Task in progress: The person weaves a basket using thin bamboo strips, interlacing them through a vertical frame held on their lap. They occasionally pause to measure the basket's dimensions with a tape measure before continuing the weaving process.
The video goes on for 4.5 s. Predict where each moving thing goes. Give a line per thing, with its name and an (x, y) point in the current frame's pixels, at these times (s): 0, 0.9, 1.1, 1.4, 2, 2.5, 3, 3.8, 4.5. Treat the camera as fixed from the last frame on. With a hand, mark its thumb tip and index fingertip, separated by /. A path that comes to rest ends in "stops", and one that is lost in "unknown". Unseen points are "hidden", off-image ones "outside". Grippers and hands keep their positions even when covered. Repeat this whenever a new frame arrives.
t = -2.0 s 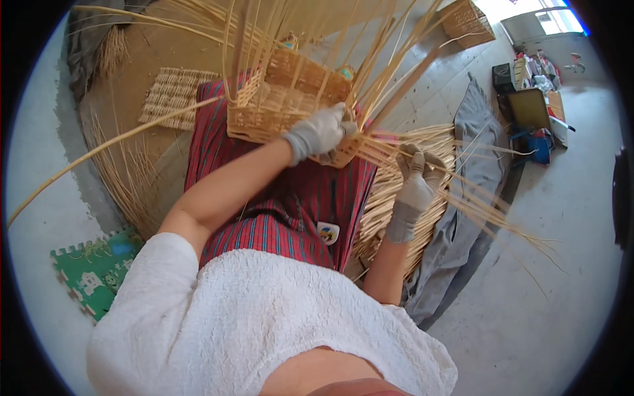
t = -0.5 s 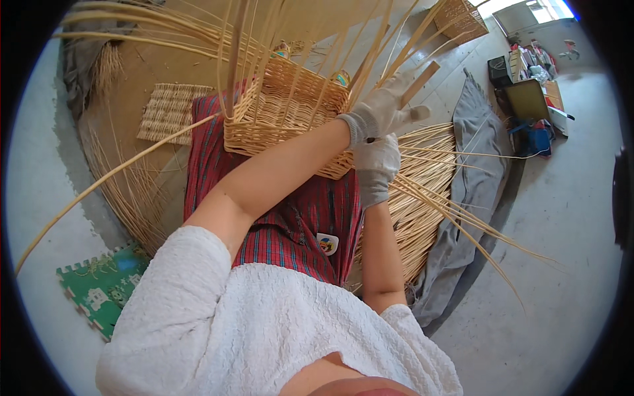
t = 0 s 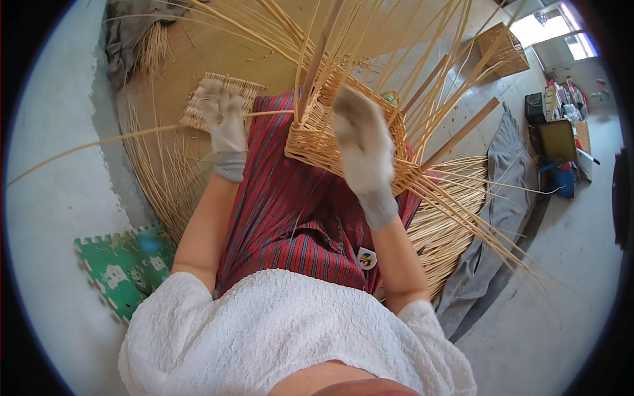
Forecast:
partly woven basket with upright stakes: (337, 134) (379, 130) (367, 124) (362, 123) (361, 105) (358, 131) (340, 137) (352, 138) (368, 147)
long thin bamboo strip: (139, 134) (171, 163) (168, 184) (155, 125) (98, 138) (179, 109) (344, 95) (380, 88) (483, 214)
left hand: (255, 104)/(239, 81) (284, 134)/(286, 128) (282, 143)/(285, 134) (263, 114)/(279, 109) (280, 113)/(278, 108) (303, 105)/(308, 99) (320, 105)/(317, 114) (341, 127)/(331, 135) (357, 101)/(345, 86)
right hand: (349, 118)/(359, 92) (242, 152)/(246, 151) (237, 146)/(242, 148) (219, 125)/(234, 115) (161, 103)/(141, 93) outside (376, 45)/(348, 37) (378, 93)/(393, 71) (433, 171)/(444, 168)

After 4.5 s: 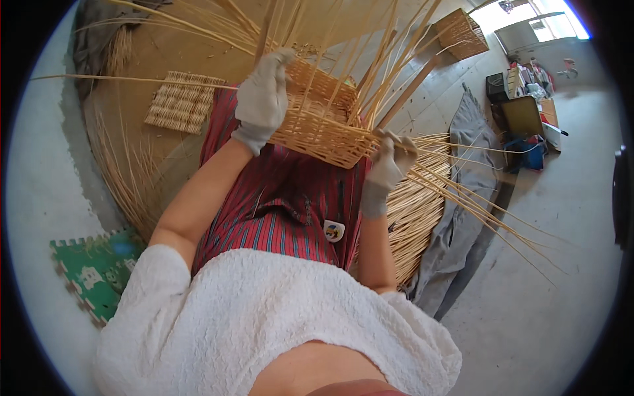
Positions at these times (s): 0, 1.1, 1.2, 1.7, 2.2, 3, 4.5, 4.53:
partly woven basket with upright stakes: (319, 114) (312, 107) (312, 107) (312, 100) (319, 105) (295, 108) (309, 113) (310, 113)
long thin bamboo strip: (134, 79) (224, 131) (144, 193) (366, 178) (347, 68) outside (467, 129) (471, 128)
left hand: (306, 73)/(294, 62) (223, 103)/(235, 93) (213, 117)/(237, 107) (232, 55)/(261, 73) (255, 115)/(253, 97) (271, 100)/(265, 96) (322, 89)/(307, 82) (323, 83)/(308, 74)
right hand: (388, 133)/(398, 130) (231, 157)/(227, 140) (194, 169)/(189, 133) (327, 124)/(309, 140) (317, 108)/(300, 120) (291, 32)/(300, 12) (387, 122)/(383, 116) (387, 123)/(383, 118)

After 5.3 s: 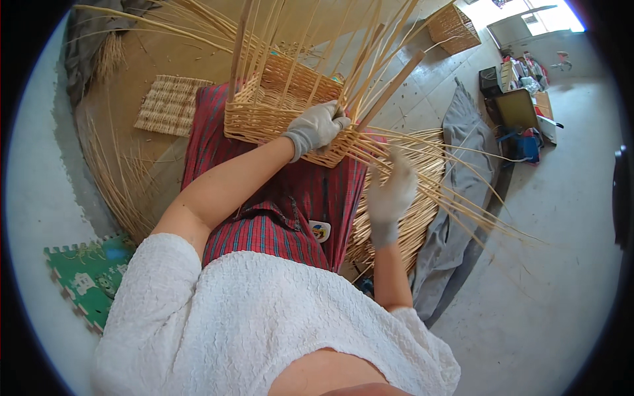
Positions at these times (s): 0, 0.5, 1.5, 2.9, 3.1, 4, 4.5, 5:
partly woven basket with upright stakes: (287, 109) (301, 103) (301, 103) (343, 109) (339, 108) (338, 79) (351, 80) (419, 22)
small tape measure: (319, 231) (336, 169) (441, 62) (312, 234) stops
left hand: (348, 122)/(342, 119) (329, 165)/(336, 157) outside (417, 116)/(397, 132) (412, 118)/(392, 134) (415, 129)/(440, 82) (463, 73)/outside outside
right hand: (367, 171)/(380, 151) (317, 168)/(335, 135) (434, 63)/(433, 59) (449, 95)/(448, 102) (449, 92)/(447, 99) (447, 99)/(453, 90) (446, 92)/(434, 86) (537, 65)/(525, 46)

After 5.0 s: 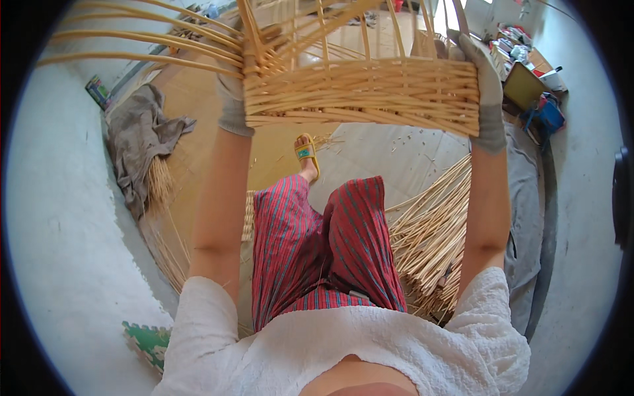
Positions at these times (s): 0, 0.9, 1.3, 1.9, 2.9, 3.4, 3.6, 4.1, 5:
partly woven basket with upright stakes: (362, 91) (371, 170) (374, 175) (329, 193) (337, 202) stops
small tape measure: (359, 295) (359, 295) (359, 295) (359, 295) (359, 295) (356, 277) (344, 290) (350, 270) (341, 272)
left hand: (216, 53)/(258, 37) (299, 122)/(313, 121) (291, 127)/(306, 132) (251, 145)/(271, 160) (262, 173)/(286, 179) (336, 257)/(340, 256) (348, 270)/(354, 277) (341, 273)/(344, 273) (339, 272)/(342, 265)
right hand: (466, 43)/(449, 36) (453, 143)/(423, 146) (450, 149)/(424, 151) (379, 185)/(381, 180) (376, 213)/(393, 196) (359, 257)/(359, 254) (348, 266)/(346, 261) (343, 273)/(344, 259) (332, 279)/(328, 257)

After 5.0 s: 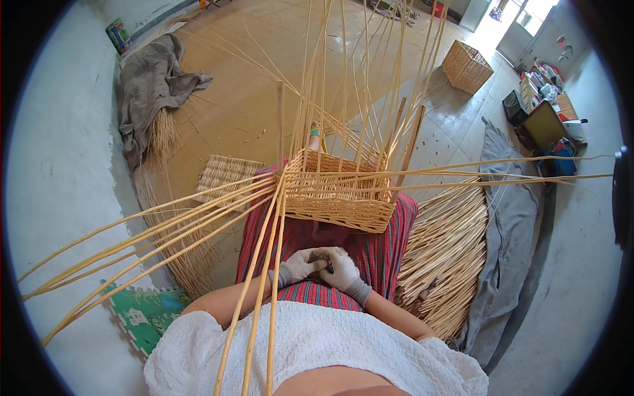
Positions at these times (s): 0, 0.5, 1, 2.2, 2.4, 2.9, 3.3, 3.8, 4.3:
small tape measure: (329, 265) (329, 270) (408, 119) (405, 201) (350, 284) (362, 285) (362, 285) (362, 285) (380, 235)
left hand: (326, 264)/(331, 258) (325, 266)/(328, 264) (256, 121)/(253, 106) (244, 118)/(243, 107) (273, 215)/(275, 208) (281, 109)/(294, 120) (285, 120)/(287, 134) (285, 123)/(295, 126) (264, 110)/(277, 110)
right hand: (318, 270)/(318, 248) (315, 274)/(321, 242) (400, 119)/(402, 120) (378, 206)/(378, 196) (351, 287)/(349, 284) (404, 162)/(407, 160) (401, 168)/(407, 165) (402, 186)/(411, 173) (366, 227)/(362, 227)

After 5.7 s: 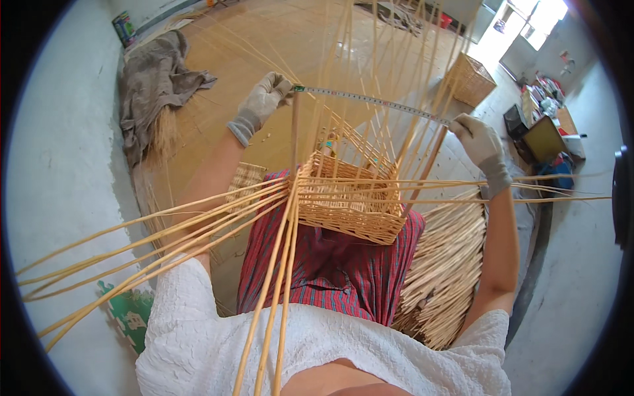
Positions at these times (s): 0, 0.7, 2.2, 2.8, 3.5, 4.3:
small tape measure: (459, 127) (456, 136) (457, 135) (387, 247) (369, 301) (369, 301)
long thin bamboo strip: hidden hidden hidden hidden (400, 245) (444, 243)
left hand: (285, 81)/(287, 82) (295, 87)/(305, 79) (297, 89)/(304, 79) (270, 147)/(279, 138) (305, 221)/(297, 196) (321, 203)/(318, 201)
right hand: (448, 121)/(450, 120) (452, 137)/(449, 132) (456, 135)/(446, 120) (380, 248)/(379, 234) (367, 224)/(361, 229) (353, 156)/(355, 144)

